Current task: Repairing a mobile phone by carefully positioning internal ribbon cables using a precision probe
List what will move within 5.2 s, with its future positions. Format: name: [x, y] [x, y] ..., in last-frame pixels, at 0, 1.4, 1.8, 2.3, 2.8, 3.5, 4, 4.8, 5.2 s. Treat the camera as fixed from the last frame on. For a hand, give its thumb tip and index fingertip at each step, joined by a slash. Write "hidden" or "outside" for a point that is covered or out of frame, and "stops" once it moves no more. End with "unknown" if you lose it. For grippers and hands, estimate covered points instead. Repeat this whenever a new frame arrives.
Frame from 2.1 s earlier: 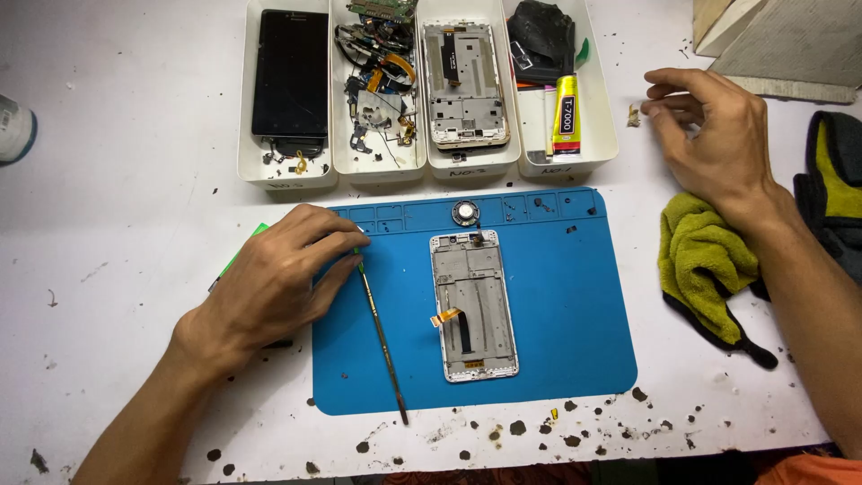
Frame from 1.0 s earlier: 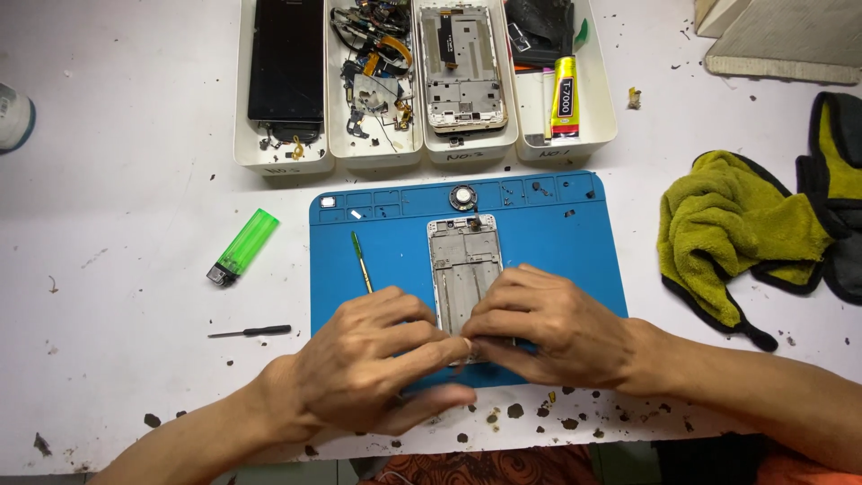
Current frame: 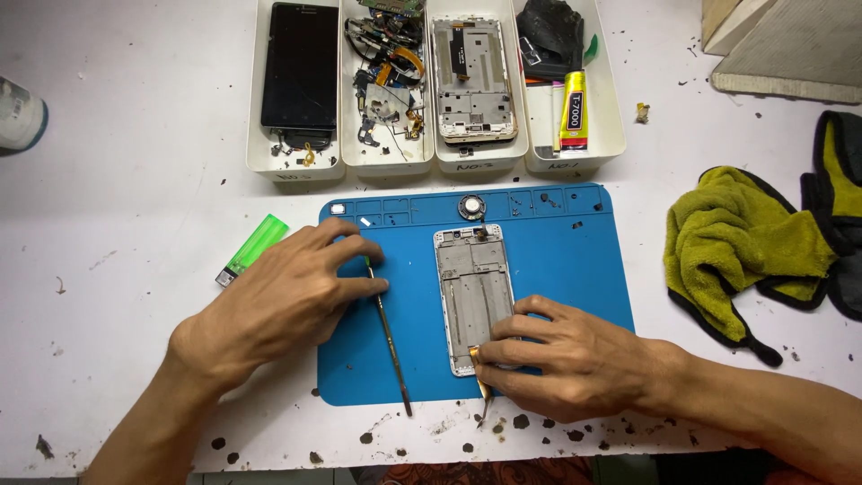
thin metal spatula probe: [388, 334] [533, 359] [568, 321] [571, 299] [622, 219] [566, 188] [557, 204] [542, 233] [535, 166]
left hand: [339, 294]/[386, 287] [474, 324]/[473, 316] [487, 361]/[475, 337] [491, 381]/[488, 360] [480, 377]/[485, 369] [476, 375]/[475, 366] stops
right hand: [493, 384]/[477, 375] [502, 360]/[475, 334] [543, 339]/[519, 311] [544, 311]/[531, 275] [606, 222]/[571, 234] [529, 221]/[522, 164] [548, 295]/[533, 207] [509, 264]/[511, 258] [499, 251]/[500, 230]

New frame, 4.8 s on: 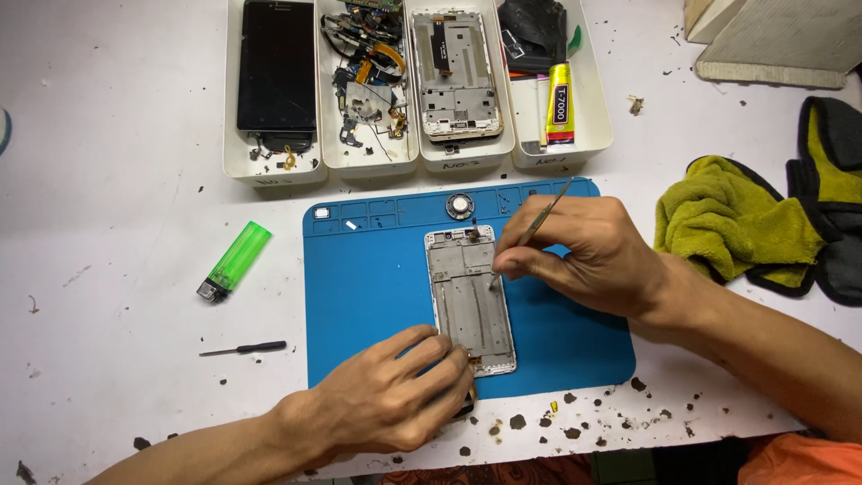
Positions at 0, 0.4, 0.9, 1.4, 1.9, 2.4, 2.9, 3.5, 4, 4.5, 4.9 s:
thin metal spatula probe: [531, 230] [521, 161] [511, 176] [500, 177] [494, 177] [503, 176] [496, 178] [490, 184] [502, 178] stops
right hand: [498, 263]/[501, 258] [488, 250]/[488, 229] [472, 238]/[488, 227] [467, 238]/[480, 228] [464, 233]/[479, 231] [469, 229]/[484, 227] [465, 235]/[480, 229] [463, 241]/[486, 235] [470, 231]/[484, 229] stops

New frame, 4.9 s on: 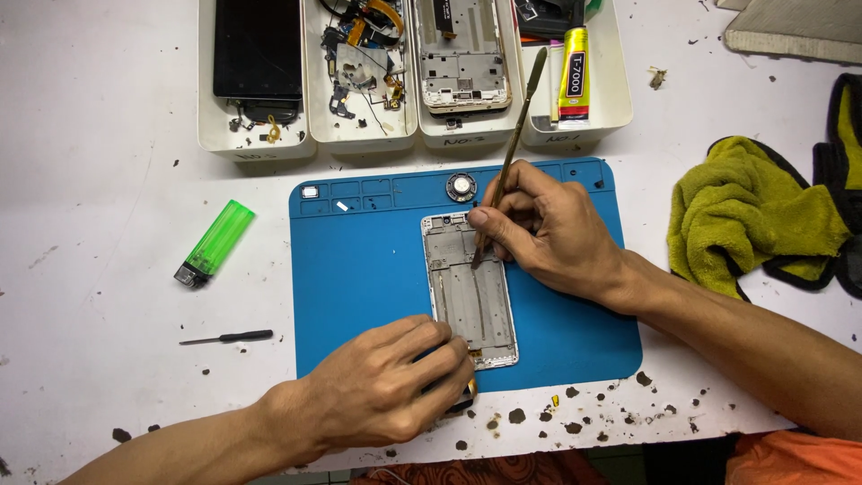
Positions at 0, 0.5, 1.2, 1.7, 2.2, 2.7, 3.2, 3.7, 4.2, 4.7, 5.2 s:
left hand: [469, 369]/[468, 361] [467, 372]/[467, 362] [471, 373]/[468, 361] [467, 369]/[466, 363] [451, 364]/[464, 357] [456, 355]/[458, 311] [463, 373]/[462, 309] [461, 372]/[457, 309] [463, 370]/[456, 314] stops

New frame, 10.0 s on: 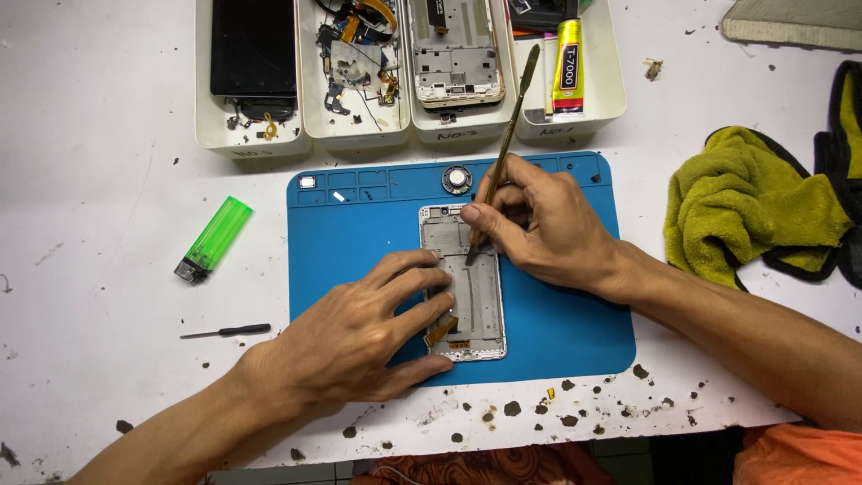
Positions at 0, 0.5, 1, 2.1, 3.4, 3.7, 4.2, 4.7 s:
left hand: [455, 363]/[450, 304] [454, 362]/[450, 304] [454, 363]/[450, 305] [456, 362]/[449, 304] [461, 287]/[459, 269] [437, 273]/[458, 265] [463, 268]/[454, 270] [466, 265]/[456, 270]

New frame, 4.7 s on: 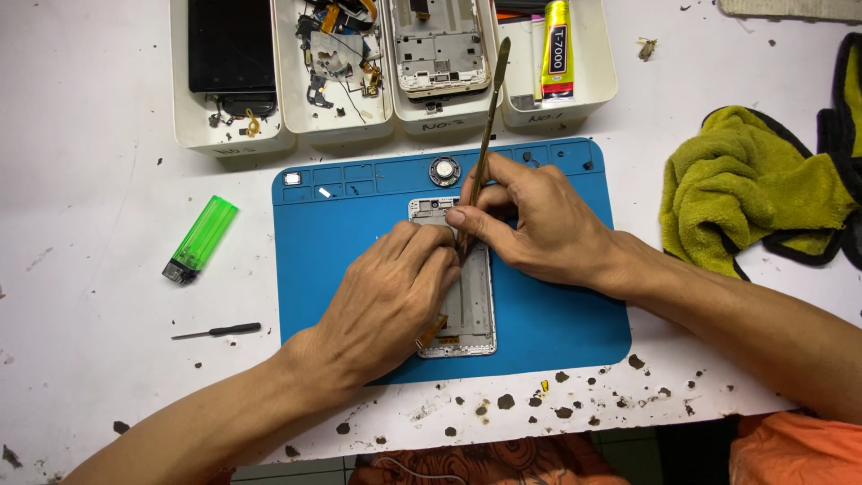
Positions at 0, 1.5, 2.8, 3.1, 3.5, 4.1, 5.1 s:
right hand: [449, 217]/[463, 201] [450, 211]/[465, 210] [449, 222]/[461, 211] [447, 224]/[458, 213] [447, 223]/[459, 219] [450, 217]/[464, 210] [449, 228]/[456, 219]

